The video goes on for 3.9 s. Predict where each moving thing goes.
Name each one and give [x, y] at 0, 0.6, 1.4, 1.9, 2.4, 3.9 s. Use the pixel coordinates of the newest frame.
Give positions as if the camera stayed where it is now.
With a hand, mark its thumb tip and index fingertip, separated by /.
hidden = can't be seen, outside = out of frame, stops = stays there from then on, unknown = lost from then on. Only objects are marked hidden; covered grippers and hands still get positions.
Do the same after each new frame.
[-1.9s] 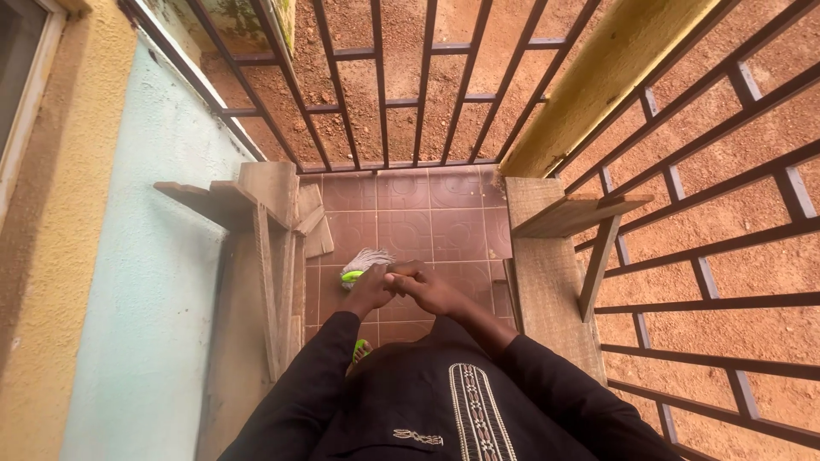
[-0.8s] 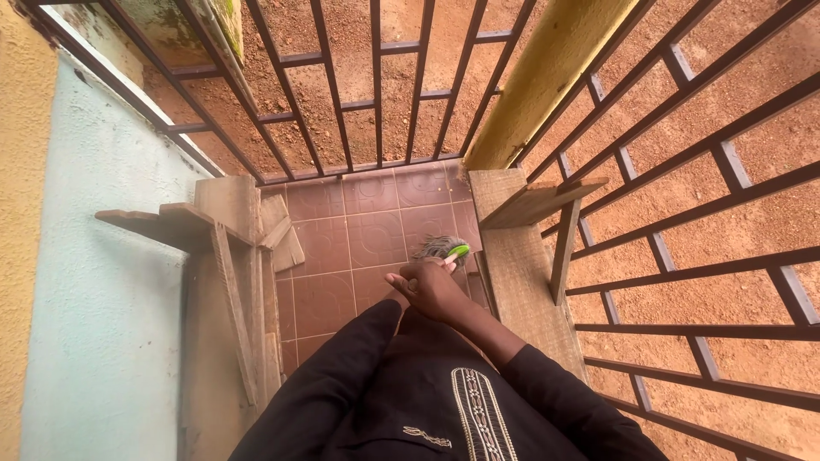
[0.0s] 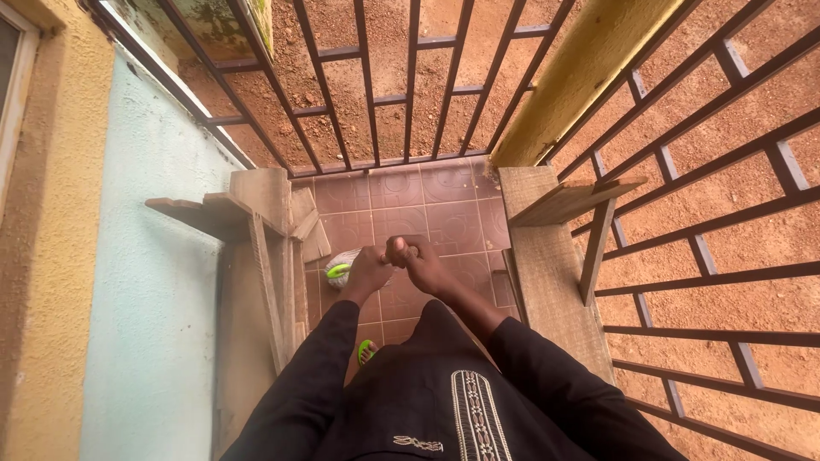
string mop with green cap and wooden handle: [342, 268] [409, 243] [342, 227] [403, 207] [485, 187] [454, 146]
left hand: [396, 260]/[392, 261] [430, 261]/[430, 267] [389, 230]/[390, 239] [444, 216]/[440, 216] [455, 207]/[453, 212] [438, 182]/[433, 180]
right hand: [399, 239]/[402, 263] [373, 261]/[388, 274] [372, 220]/[377, 241] [417, 187]/[436, 204] [450, 172]/[459, 185] [424, 131]/[428, 142]

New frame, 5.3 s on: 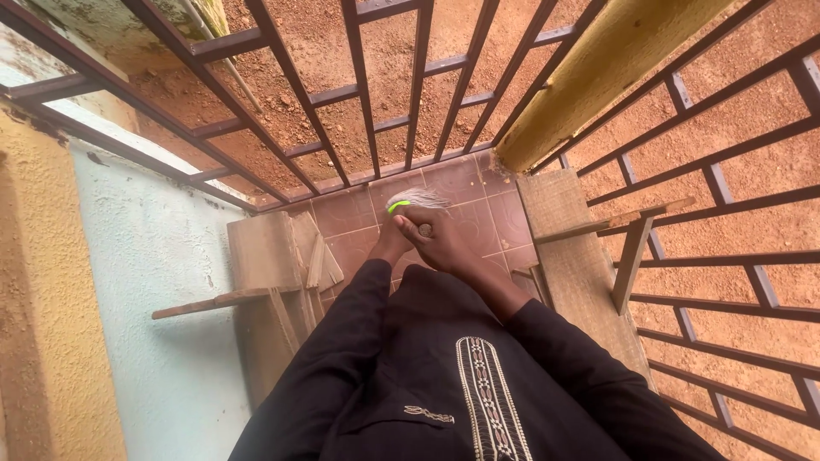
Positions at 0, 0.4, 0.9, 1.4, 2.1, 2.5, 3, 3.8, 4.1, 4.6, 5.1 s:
string mop with green cap and wooden handle: [410, 202] [349, 219] [482, 166] [494, 172] [393, 222] [516, 192] [456, 204] [457, 214] [535, 191] [441, 233] [466, 241]
left hand: [428, 226]/[421, 222] [411, 202]/[409, 205] [468, 187]/[469, 189] [462, 182]/[457, 190] [445, 207]/[438, 209] [471, 197]/[488, 197] [446, 234]/[437, 229] [503, 205]/[502, 201] [507, 205]/[509, 199] [456, 232]/[453, 227] [517, 217]/[510, 222]
right hand: [397, 218]/[397, 219] [410, 190]/[423, 210] [457, 173]/[476, 183] [457, 170]/[476, 182] [441, 197]/[450, 210] [448, 204]/[464, 218] [433, 221]/[438, 227] [506, 181]/[518, 198] [481, 204]/[500, 213] [483, 220]/[493, 236] [541, 201]/[547, 220]

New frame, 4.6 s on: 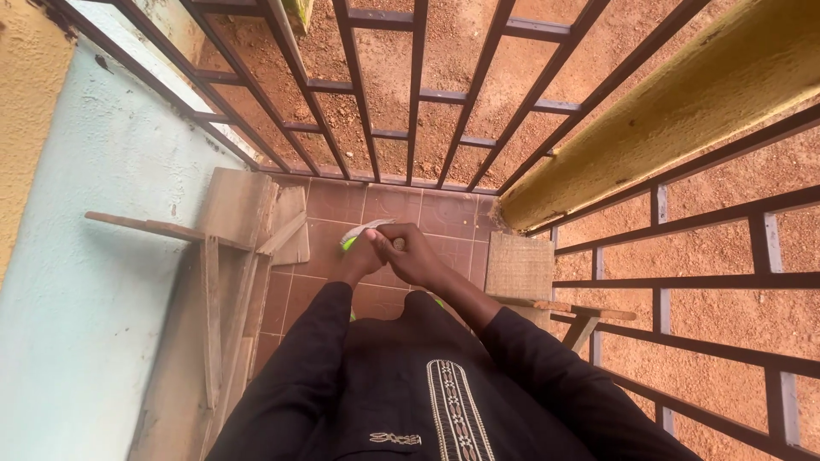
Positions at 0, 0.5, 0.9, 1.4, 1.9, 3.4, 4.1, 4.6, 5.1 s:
string mop with green cap and wooden handle: [355, 237] [374, 253] [463, 252] [311, 247] [330, 269] [337, 296] [439, 322] [296, 313] [356, 330]
left hand: [388, 247]/[389, 241] [447, 256]/[440, 258] [447, 254]/[443, 258] [364, 248]/[364, 242] [400, 270]/[397, 266] [408, 297]/[402, 300] [458, 295]/[452, 294] [358, 291]/[359, 290] [397, 292]/[394, 279]
right hand: [369, 233]/[380, 254] [435, 238]/[440, 261] [398, 235]/[412, 254] [333, 233]/[334, 253] [357, 255]/[362, 280] [401, 306]/[408, 328] [440, 296]/[444, 315] [345, 287]/[349, 311] [323, 285]/[336, 302]

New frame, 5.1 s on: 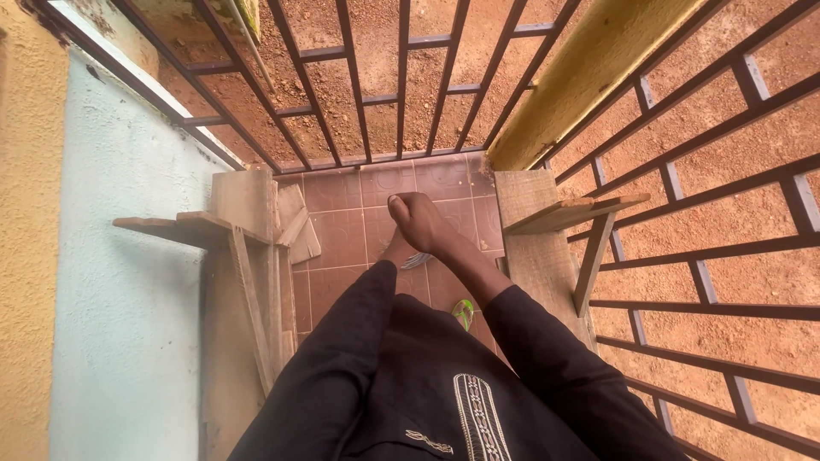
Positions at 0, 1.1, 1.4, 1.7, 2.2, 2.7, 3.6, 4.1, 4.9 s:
string mop with green cap and wooden handle: [415, 260] [363, 258] [403, 238] [441, 211] [432, 256] [344, 270] [418, 239] [326, 278] [411, 242]
left hand: [434, 231]/[428, 221] [405, 202]/[401, 215] [462, 181]/[458, 194] [472, 198]/[472, 208] [433, 230]/[428, 231] [398, 240]/[396, 243] [420, 245]/[415, 247] [388, 251]/[386, 255] [424, 270]/[420, 258]
right hand: [392, 198]/[405, 216] [400, 204]/[404, 198] [453, 177]/[465, 168] [455, 188]/[463, 195] [417, 215]/[432, 232] [383, 217]/[395, 243] [389, 237]/[412, 251] [379, 228]/[384, 252] [405, 259]/[414, 279]

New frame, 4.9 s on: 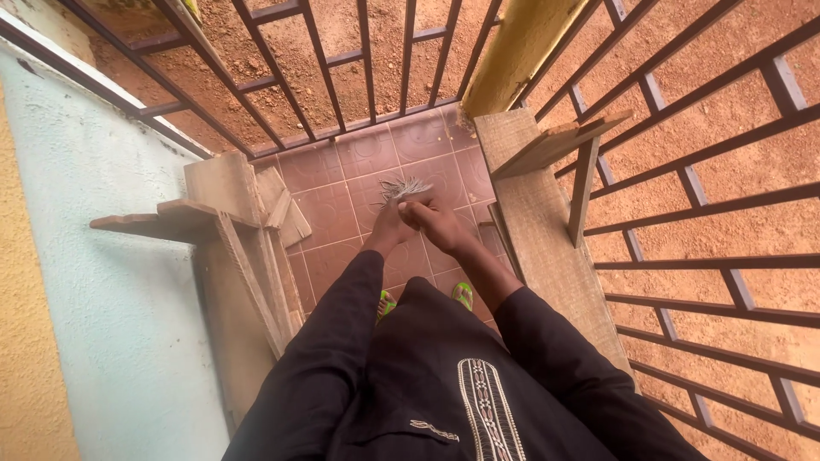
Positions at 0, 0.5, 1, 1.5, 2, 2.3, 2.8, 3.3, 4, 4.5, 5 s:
string mop with green cap and wooden handle: [405, 191] [354, 250] [469, 217] [458, 235] [320, 309] [336, 298] [459, 233] [403, 261] [386, 280] [442, 224] [314, 293]
left hand: [421, 219]/[415, 209] [402, 221]/[400, 226] [456, 226]/[457, 227] [453, 235]/[447, 235] [361, 261]/[359, 266] [390, 247]/[385, 244] [435, 237]/[443, 230] [392, 276]/[385, 270] [423, 238]/[414, 236] [447, 231]/[441, 233] [360, 278]/[354, 275]
right hand: [404, 204]/[416, 223] [406, 202]/[419, 225] [448, 239]/[466, 249] [446, 248]/[464, 254] [349, 262]/[367, 279] [362, 261]/[386, 271] [408, 269]/[437, 269] [367, 305]/[376, 303] [406, 256]/[426, 265] [423, 246]/[434, 256] [331, 296]/[339, 302]

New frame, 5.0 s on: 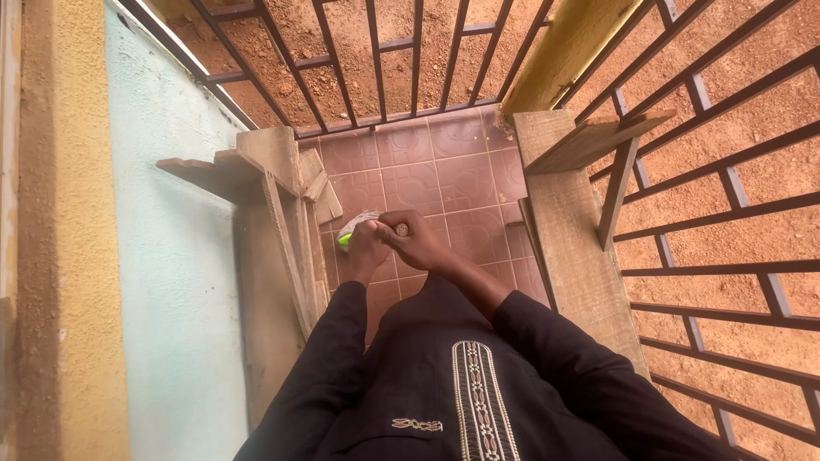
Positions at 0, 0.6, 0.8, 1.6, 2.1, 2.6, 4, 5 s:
string mop with green cap and wooden handle: [351, 233] [381, 237] [435, 214] [366, 252] [441, 240] [508, 221] [425, 269] [480, 261]
left hand: [392, 233]/[386, 231] [432, 245]/[429, 241] [445, 234]/[445, 229] [411, 227]/[407, 232] [475, 225]/[468, 221] [503, 222]/[488, 213] [426, 264]/[420, 261] [459, 256]/[455, 263]
right hand: [370, 224]/[375, 236] [392, 244]/[400, 251] [400, 229]/[416, 238] [397, 216]/[408, 239] [461, 220]/[484, 233] [503, 217]/[514, 230] [399, 269]/[406, 280] [390, 264]/[414, 276]

